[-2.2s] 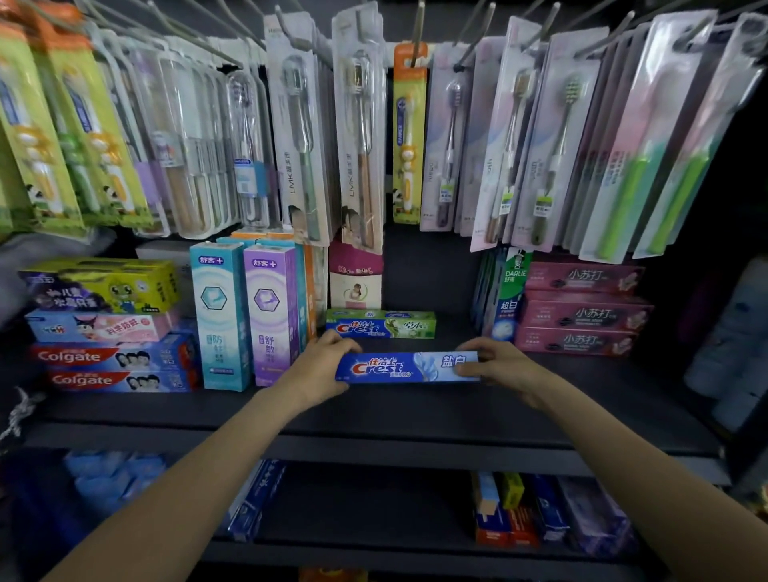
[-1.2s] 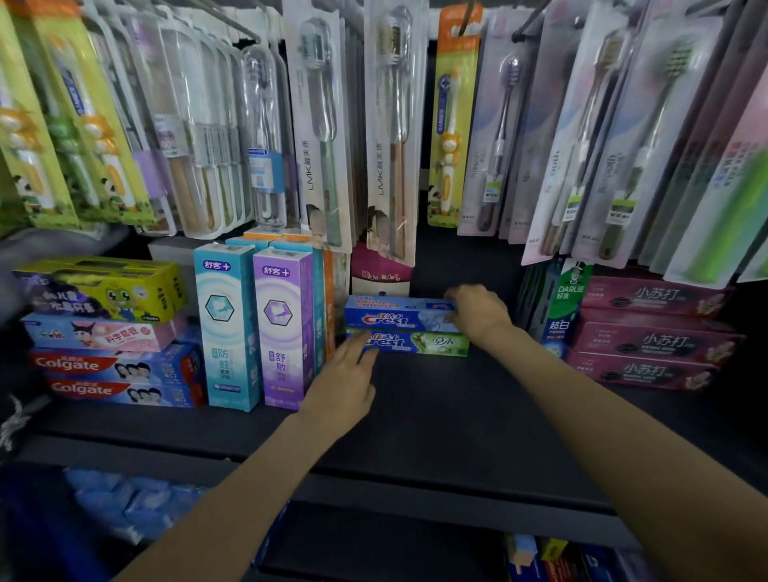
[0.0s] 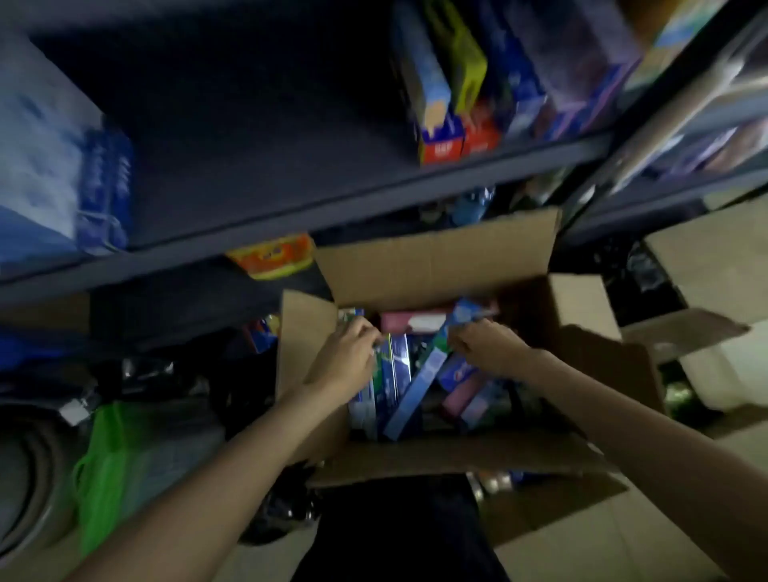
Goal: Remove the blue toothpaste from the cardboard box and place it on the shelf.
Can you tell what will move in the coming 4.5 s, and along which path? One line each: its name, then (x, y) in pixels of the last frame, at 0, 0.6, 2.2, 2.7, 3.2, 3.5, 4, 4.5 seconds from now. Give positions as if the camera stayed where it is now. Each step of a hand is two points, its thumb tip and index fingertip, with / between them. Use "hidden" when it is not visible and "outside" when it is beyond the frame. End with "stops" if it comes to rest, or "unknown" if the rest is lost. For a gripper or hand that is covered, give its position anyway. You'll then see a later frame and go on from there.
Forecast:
green and blue Darlie toothpaste box: (352, 319) (347, 351) outside outside outside outside stops
left hand: (371, 345)/(380, 335) (335, 360)/(339, 354) outside outside outside (341, 10)/outside (355, 388)/(371, 356) (355, 375)/(362, 353)
right hand: (459, 341)/(451, 341) (346, 334)/(361, 328) outside outside outside outside (425, 374)/(404, 358) (429, 366)/(413, 355)

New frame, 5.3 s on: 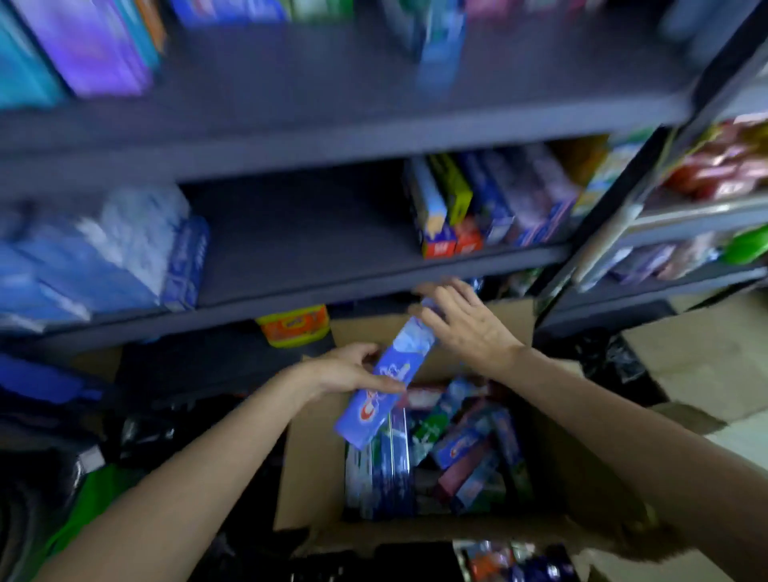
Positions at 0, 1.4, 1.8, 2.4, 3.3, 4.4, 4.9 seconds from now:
green and blue Darlie toothpaste box: (426, 24) (426, 24) (426, 24) (418, 22) outside outside outside
blue Crest toothpaste box: (388, 378) (301, 23) outside outside (248, 18) stops
left hand: (405, 394)/(398, 371) (185, 29)/outside (207, 25)/outside (237, 15)/outside outside outside outside
right hand: (437, 314)/(421, 302) (358, 15)/(349, 18) outside outside outside outside outside

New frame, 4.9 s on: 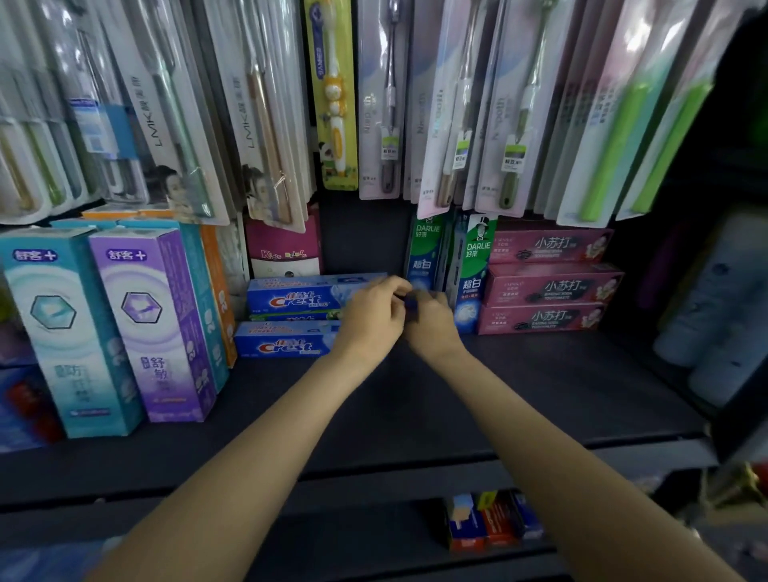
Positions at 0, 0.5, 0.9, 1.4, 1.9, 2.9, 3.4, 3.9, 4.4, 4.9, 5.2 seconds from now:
green and blue Darlie toothpaste box: (425, 262) hidden hidden hidden (439, 293) hidden hidden hidden hidden hidden hidden
green and blue Darlie toothpaste box: hidden outside outside outside (500, 531) (429, 268) (434, 267) (436, 256) stops
left hand: (390, 300)/(406, 285) outside outside outside (458, 406)/(441, 369) (425, 310)/(417, 280) (413, 307)/(410, 278) (418, 469)/(439, 442) outside outside outside
right hand: (412, 319)/(405, 294) outside outside outside (450, 502)/(494, 461) (433, 319)/(440, 290) (409, 319)/(415, 295) (451, 425)/(421, 424) outside outside outside

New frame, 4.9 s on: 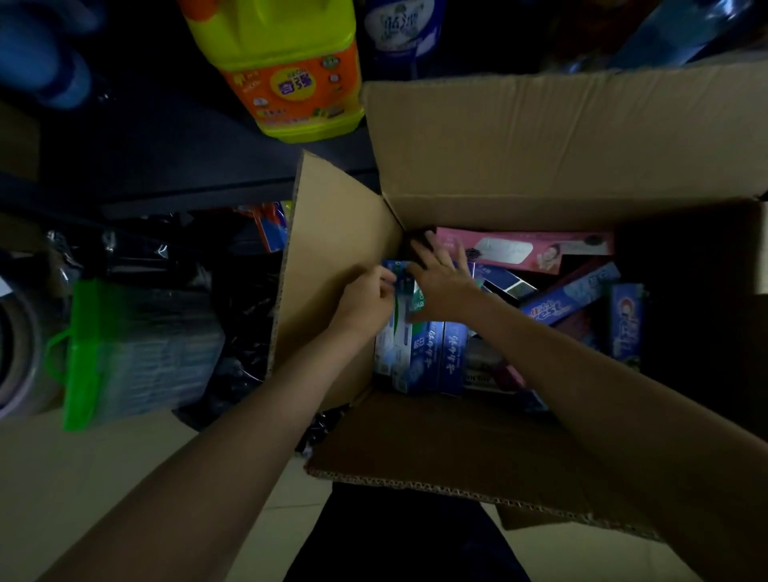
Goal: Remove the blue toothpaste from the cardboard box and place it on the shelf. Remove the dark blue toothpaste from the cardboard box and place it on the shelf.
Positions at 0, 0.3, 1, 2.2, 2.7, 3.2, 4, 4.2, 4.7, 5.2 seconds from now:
left hand: (388, 291)/(394, 276) (375, 281)/(384, 263) (538, 282)/(530, 217) unknown
right hand: (406, 316)/(407, 260) (384, 309)/(395, 268) (476, 190)/(509, 125) unknown

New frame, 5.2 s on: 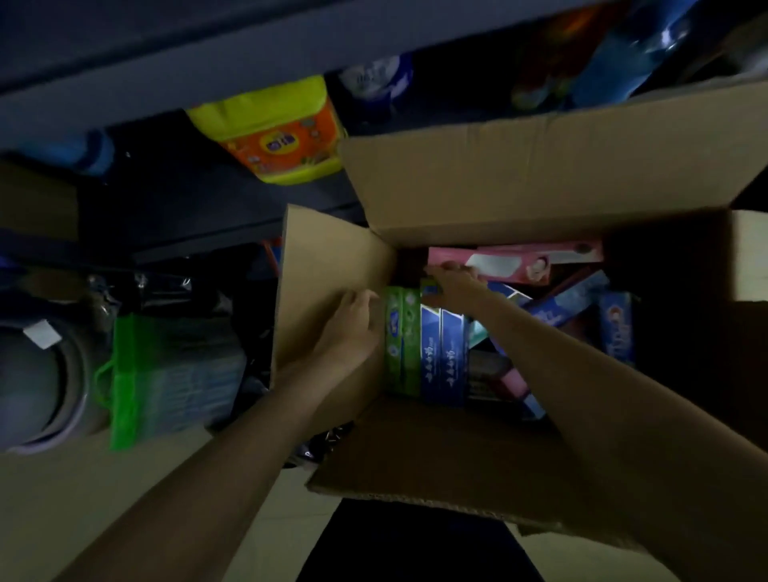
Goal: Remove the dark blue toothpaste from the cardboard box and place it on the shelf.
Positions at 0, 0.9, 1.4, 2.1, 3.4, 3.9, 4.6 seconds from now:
dark blue toothpaste box with yellow-green end: (431, 342) (374, 360) hidden hidden hidden hidden hidden
dark blue toothpaste box: (454, 343) (466, 355) hidden hidden hidden hidden hidden
left hand: (371, 317)/(375, 291) (488, 309)/(462, 228) unknown
right hand: (419, 300)/(423, 264) (385, 214)/(373, 69) unknown

